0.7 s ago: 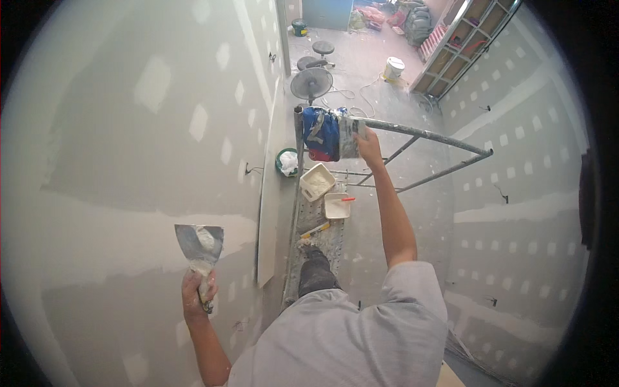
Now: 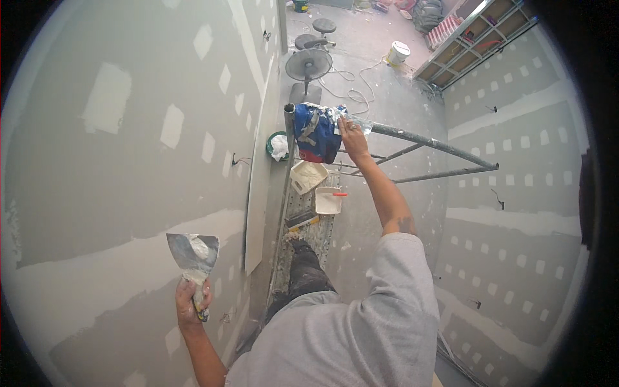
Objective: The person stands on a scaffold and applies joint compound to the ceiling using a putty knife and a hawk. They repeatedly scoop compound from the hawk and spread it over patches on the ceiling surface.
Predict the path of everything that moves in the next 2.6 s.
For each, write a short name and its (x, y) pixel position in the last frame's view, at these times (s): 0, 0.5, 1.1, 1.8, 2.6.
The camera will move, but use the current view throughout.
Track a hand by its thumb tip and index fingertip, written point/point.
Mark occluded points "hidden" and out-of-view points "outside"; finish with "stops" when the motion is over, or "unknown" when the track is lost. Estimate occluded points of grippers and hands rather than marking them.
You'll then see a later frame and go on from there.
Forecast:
putty knife with handle: (195, 264) (192, 272) (165, 295) (187, 360) (192, 332)
flat rectangular metal scraper: (357, 127) (360, 124) (208, 292) (177, 350) (240, 266)
left hand: (190, 280)/(200, 273) (189, 286)/(197, 279) (182, 310)/(174, 302) (202, 369)/(201, 364) (204, 347)/(204, 338)
right hand: (346, 133)/(342, 118) (356, 133)/(348, 120) (215, 283)/(209, 278) (181, 350)/(173, 343) (253, 275)/(241, 266)

